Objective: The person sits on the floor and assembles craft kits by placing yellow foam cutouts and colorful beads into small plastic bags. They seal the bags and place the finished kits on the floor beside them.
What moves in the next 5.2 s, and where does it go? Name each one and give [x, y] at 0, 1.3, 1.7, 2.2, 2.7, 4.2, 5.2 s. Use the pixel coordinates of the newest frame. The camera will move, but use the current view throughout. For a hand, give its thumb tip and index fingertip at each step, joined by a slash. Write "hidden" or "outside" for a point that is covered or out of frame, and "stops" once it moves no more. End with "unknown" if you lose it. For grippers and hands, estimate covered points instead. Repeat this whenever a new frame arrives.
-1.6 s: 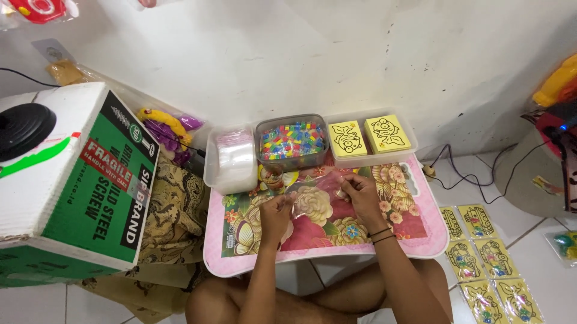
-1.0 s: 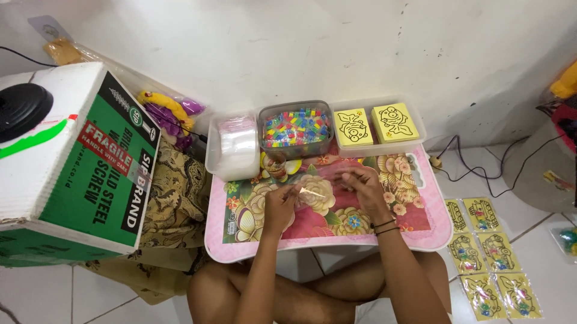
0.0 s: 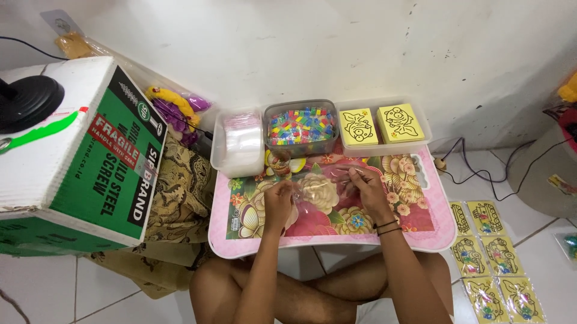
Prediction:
clear plastic bag: [322, 187] [324, 182] [324, 185] [327, 178] [335, 173] [330, 173] [320, 175]
yellow fish picture card: [358, 126] [358, 126] [358, 126] [358, 126] [358, 126] [370, 114] [378, 155]
left hand: [290, 184]/[300, 191] [299, 186]/[288, 161] [310, 191]/[309, 195] [302, 185]/[305, 191] [306, 183]/[311, 191] [306, 183]/[309, 187] [299, 182]/[303, 189]
right hand: [350, 167]/[338, 167] [358, 162]/[344, 163] [356, 168]/[340, 167] [376, 165]/[361, 152] [383, 157]/[384, 144] [382, 128]/[389, 124] [379, 162]/[403, 152]

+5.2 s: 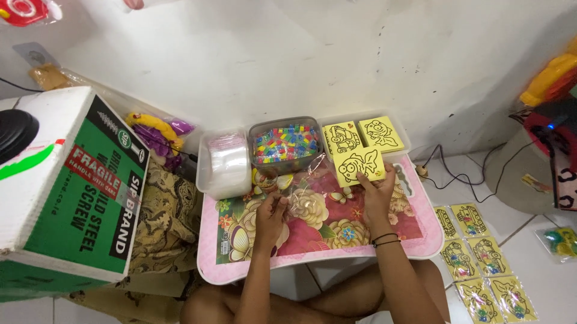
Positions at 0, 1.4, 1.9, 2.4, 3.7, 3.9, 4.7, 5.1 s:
clear plastic bag: [305, 189] [306, 194] [305, 193] [307, 195] [312, 198] stops
yellow fish picture card: [359, 167] [342, 178] [333, 180] [323, 188] [320, 197] [317, 197] [310, 200] [311, 200]
right hand: [360, 172]/[382, 161] [341, 184]/[357, 169] [344, 181]/[346, 175] [340, 185]/[341, 180] [337, 185]/[347, 173] [338, 186]/[347, 173] [332, 190]/[338, 175] [325, 197]/[333, 176]

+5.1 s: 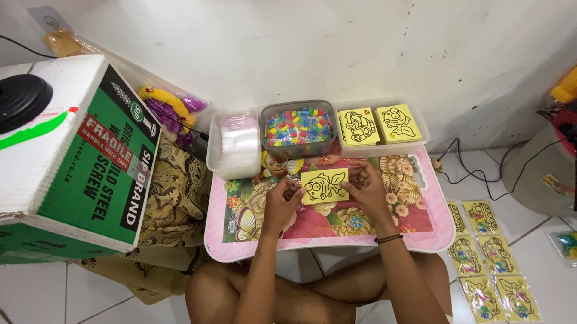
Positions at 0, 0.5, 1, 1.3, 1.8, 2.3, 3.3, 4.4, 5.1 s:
yellow fish picture card: [325, 185] [323, 183] [318, 182] [317, 183] [313, 183] stops
left hand: [304, 190]/[301, 189] [302, 189]/[299, 185] [305, 185]/[301, 186] [305, 187]/[302, 182] [306, 186]/[302, 178] [306, 187]/[301, 178] [288, 182]/[298, 186] [285, 179]/[295, 178] [287, 178]/[298, 178]
right hand: [339, 183]/[350, 162] [341, 180]/[350, 166] [343, 180]/[346, 170] [342, 182]/[341, 171] [339, 186]/[336, 174] [338, 188]/[336, 177] [346, 177]/[338, 167] [382, 162]/[372, 166] [319, 146]/[309, 125]

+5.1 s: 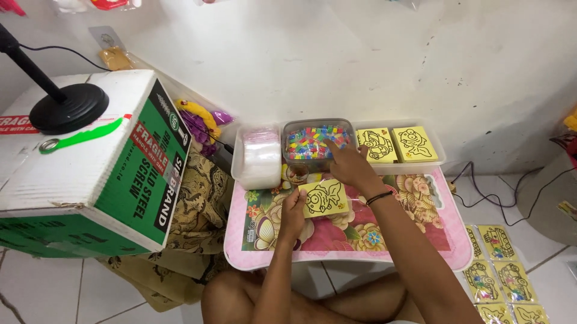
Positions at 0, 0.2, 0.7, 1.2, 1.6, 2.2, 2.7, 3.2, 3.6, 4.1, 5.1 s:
clear plastic bag: [332, 196] [332, 196] [333, 195] [333, 196] [335, 202] [338, 205] [339, 206] [341, 210] [338, 208] [339, 211] [341, 212]
yellow fish picture card: [324, 198] [323, 198] [322, 197] [321, 197] [325, 202] [328, 206] [327, 207] [330, 210] [327, 209] [330, 211] [331, 212]
small colorful bead packet: hidden hidden [355, 150] [371, 196] [354, 197] [351, 196] [345, 198] [336, 201] stops
left hand: [303, 191]/[313, 193] [302, 190]/[312, 196] [300, 191]/[310, 194] [299, 191]/[309, 193] [304, 194]/[313, 193] [307, 196]/[316, 198] [304, 198]/[314, 199] [321, 203]/[322, 207] [318, 203]/[318, 201] [320, 204]/[320, 201] [320, 205]/[321, 205]
right hand: [335, 163]/[326, 142] [338, 163]/[326, 143] [353, 156]/[353, 151] [378, 201]/[371, 198] [354, 202]/[353, 201] [362, 198]/[366, 194] [344, 203]/[348, 185] [339, 204]/[346, 202] [342, 208]/[343, 204] stops

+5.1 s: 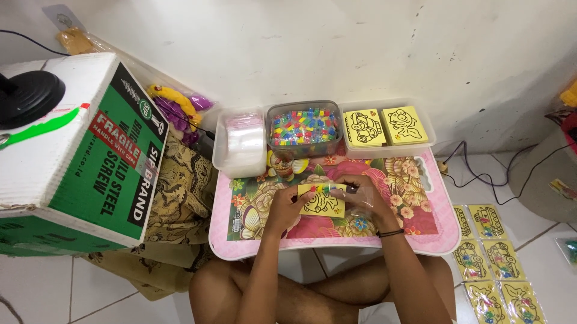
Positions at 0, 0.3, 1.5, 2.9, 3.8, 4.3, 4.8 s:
small colorful bead packet: [324, 189] [323, 190] [320, 191] [319, 191] [318, 191] [318, 190] [312, 186]
left hand: [311, 194]/[312, 193] [312, 195]/[313, 192] [312, 198]/[313, 197] [314, 196]/[313, 199] [314, 195]/[312, 201] [316, 195]/[305, 209] [313, 193]/[312, 193]

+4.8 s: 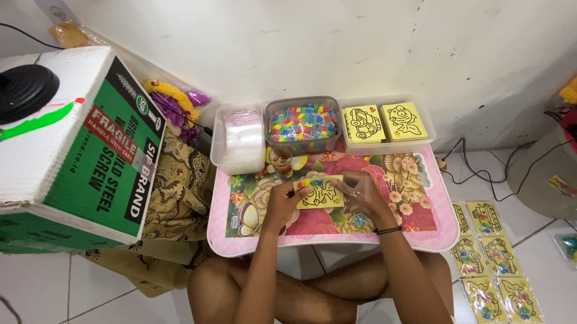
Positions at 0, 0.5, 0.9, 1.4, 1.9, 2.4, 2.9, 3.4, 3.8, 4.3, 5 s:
clear plastic bag: [329, 192] [324, 181] [323, 182] [323, 179] [322, 182] [317, 188] [317, 188] [318, 188] [318, 188] [319, 186] [324, 184]
yellow fish picture card: [319, 193] [313, 184] stops
small colorful bead packet: [310, 183] [302, 177] [302, 177] [301, 176] [301, 177] [296, 181] [299, 180] stops
thin wooden stick: hidden hidden hidden hidden hidden hidden hidden hidden hidden [281, 167] [363, 157]
left hand: [312, 190]/[310, 190] [303, 182]/[302, 183] [304, 183]/[302, 183] [303, 181]/[302, 183] [302, 182]/[302, 183] [302, 185]/[304, 183] [303, 185]/[304, 185] [302, 183]/[304, 181] [302, 184]/[304, 180] [302, 183]/[302, 178] [303, 185]/[304, 185]
right hand: [330, 185]/[335, 192] [368, 163]/[357, 170] [347, 165]/[339, 173] [355, 160]/[348, 181] [358, 159]/[347, 166] [293, 175]/[282, 156] [291, 166]/[284, 162] [291, 165]/[285, 162] [289, 165]/[288, 164] [285, 164]/[284, 164] [372, 157]/[372, 155]

